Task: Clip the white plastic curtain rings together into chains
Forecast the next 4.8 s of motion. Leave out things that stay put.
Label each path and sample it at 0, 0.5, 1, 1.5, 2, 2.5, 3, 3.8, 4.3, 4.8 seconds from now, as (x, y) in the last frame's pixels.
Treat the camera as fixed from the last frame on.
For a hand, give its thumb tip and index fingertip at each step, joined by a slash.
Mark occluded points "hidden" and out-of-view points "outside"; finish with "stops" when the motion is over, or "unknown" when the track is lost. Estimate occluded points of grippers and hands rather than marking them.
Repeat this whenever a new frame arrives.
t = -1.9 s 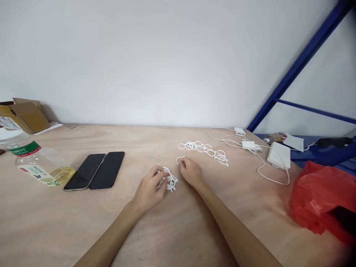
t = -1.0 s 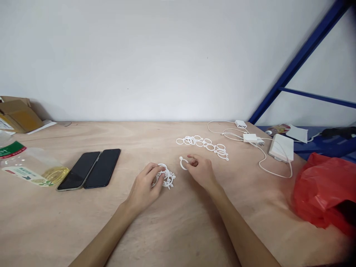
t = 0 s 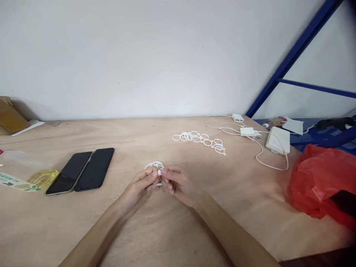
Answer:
white plastic curtain ring: (196, 139) (196, 139) (207, 144) (204, 148) (162, 171) (159, 179) (163, 173) (170, 206) stops
white plastic curtain ring: hidden hidden hidden hidden (205, 148) (205, 148) (205, 148) (167, 163) (163, 166) (157, 175)
left hand: (159, 170)/(155, 183) (160, 173)/(161, 183) (162, 179)/(166, 178) (161, 178)/(165, 176) (158, 170)/(161, 165) (160, 171)/(160, 183) (159, 168)/(159, 178) (156, 167)/(159, 165) (155, 165)/(154, 169) (158, 167)/(158, 179)
right hand: (161, 170)/(168, 183) (169, 162)/(168, 170) (200, 153)/(204, 143) (203, 150)/(199, 150) (165, 168)/(166, 173) (164, 176)/(165, 182) (175, 162)/(171, 160) (171, 161)/(171, 164) (166, 165)/(164, 170) (161, 171)/(162, 179)

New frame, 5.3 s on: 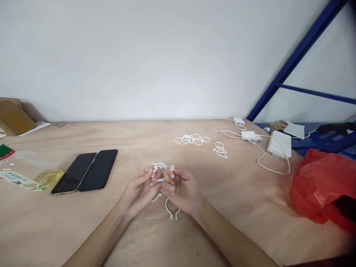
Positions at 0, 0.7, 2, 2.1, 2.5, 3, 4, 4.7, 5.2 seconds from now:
white plastic curtain ring: (219, 150) (219, 149) (167, 176) (167, 176) (164, 175) (165, 181) hidden hidden hidden
white plastic curtain ring: (221, 154) (221, 154) (221, 154) (221, 154) (221, 154) (221, 154) (202, 154) (168, 171) (165, 172)
left hand: (159, 171)/(155, 179) (164, 179)/(167, 179) (164, 172)/(163, 178) (164, 171)/(164, 177) (164, 170)/(164, 176) (164, 172)/(158, 187) (165, 179)/(169, 177) (163, 176)/(168, 174) (163, 175)/(164, 175)
right hand: (170, 171)/(172, 180) (208, 157)/(210, 149) (168, 170)/(166, 170) (168, 168)/(167, 173) (168, 172)/(168, 180) (170, 174)/(174, 181) (198, 156)/(196, 149) (171, 163)/(168, 167) (168, 164)/(167, 173)

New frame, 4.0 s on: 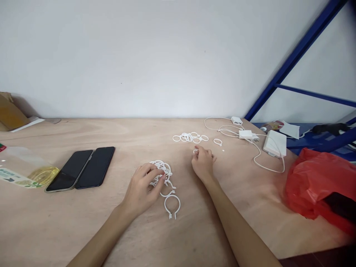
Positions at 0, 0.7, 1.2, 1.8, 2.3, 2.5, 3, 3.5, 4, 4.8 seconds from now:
white plastic curtain ring: (200, 152) (167, 169) (163, 170) (161, 179) (161, 179) (160, 173) hidden hidden hidden hidden
white plastic curtain ring: (217, 142) (217, 142) (217, 142) (217, 142) (217, 142) (217, 142) (217, 142) (220, 141) (213, 145) (212, 148)
left hand: (162, 176)/(166, 175) (160, 173)/(166, 172) (161, 173)/(162, 173) (162, 171)/(160, 179) (157, 171)/(153, 179) (157, 168)/(155, 177) (163, 178)/(165, 180) (163, 179)/(160, 186) (163, 179)/(159, 188) (161, 176)/(158, 185)
right hand: (196, 154)/(194, 147) (169, 161)/(166, 164) (166, 162)/(165, 171) (164, 170)/(166, 180) (168, 170)/(171, 177) (171, 171)/(167, 172) (211, 152)/(217, 145) (209, 150)/(218, 143) (211, 147)/(213, 148) (208, 146)/(208, 148)

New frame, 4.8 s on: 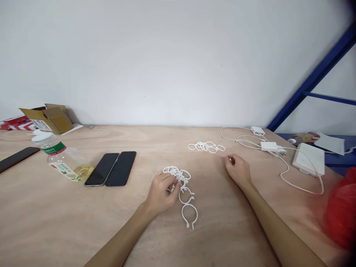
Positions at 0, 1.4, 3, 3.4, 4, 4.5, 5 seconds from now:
white plastic curtain ring: (230, 159) (186, 184) hidden hidden hidden hidden hidden
white plastic curtain ring: (191, 147) (191, 147) (183, 167) (181, 176) (179, 182) hidden hidden
left hand: (179, 182)/(176, 191) (182, 176)/(181, 189) (178, 175)/(183, 175) (181, 174)/(180, 181) (178, 175)/(175, 185) (181, 184)/(184, 186) (180, 182)/(184, 183)
right hand: (225, 156)/(225, 159) (184, 179)/(188, 188) (190, 161)/(186, 172) unknown

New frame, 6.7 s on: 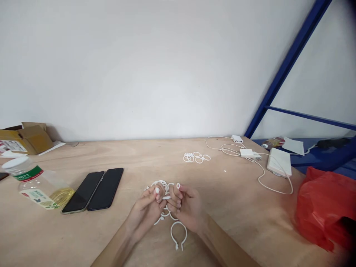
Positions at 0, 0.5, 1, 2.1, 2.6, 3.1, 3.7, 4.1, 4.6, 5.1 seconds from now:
white plastic curtain ring: hidden (191, 160) (193, 162) (168, 198) (169, 199) hidden hidden hidden hidden hidden
white plastic curtain ring: hidden hidden hidden (186, 160) (186, 160) (186, 160) (188, 167) (194, 168) (174, 196) (168, 193)
left hand: (162, 189)/(158, 201) (167, 199)/(172, 197) (166, 195)/(170, 196) (167, 193)/(167, 199) (165, 193)/(162, 202) (167, 197)/(171, 191) (167, 196)/(171, 192) (167, 195)/(171, 192) (167, 192)/(171, 194) (166, 190)/(167, 202)
right hand: (173, 189)/(180, 201) (188, 165)/(187, 160) (192, 159)/(192, 164) (171, 194)/(171, 201) (175, 191)/(180, 200) (190, 173)/(188, 169) (185, 168)/(185, 170) (191, 168)/(190, 176) (167, 202)/(174, 212) (167, 191)/(168, 204)

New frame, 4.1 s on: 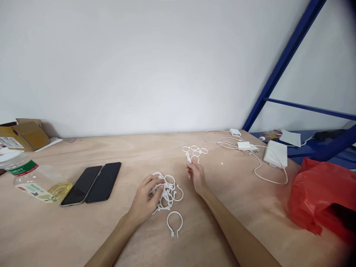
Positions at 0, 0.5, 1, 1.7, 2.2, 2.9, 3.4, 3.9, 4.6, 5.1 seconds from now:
white plastic curtain ring: (189, 159) (165, 185) (158, 182) (154, 184) hidden hidden hidden hidden hidden hidden
white plastic curtain ring: (195, 159) (195, 159) (195, 159) (195, 159) (193, 160) (165, 180) (166, 184) (172, 179) hidden hidden
white plastic curtain ring: (196, 154) (196, 154) (196, 154) (196, 154) (196, 154) (196, 154) (196, 154) (196, 154) (194, 154) (185, 158)
left hand: (163, 186)/(167, 184) (162, 183)/(166, 186) (161, 182)/(163, 193) (158, 183)/(157, 192) (163, 189)/(165, 190) (162, 187)/(166, 175) (166, 180)/(165, 189) (169, 176)/(163, 185) (169, 183)/(172, 180) (167, 182)/(171, 179)
right hand: (187, 161)/(186, 169) (163, 193)/(169, 202) (163, 183)/(164, 195) (166, 179)/(168, 191) (192, 164)/(191, 160) (167, 177)/(168, 180) (167, 180)/(168, 186) (172, 177)/(176, 183) (190, 158)/(189, 155) (185, 158)/(184, 161)

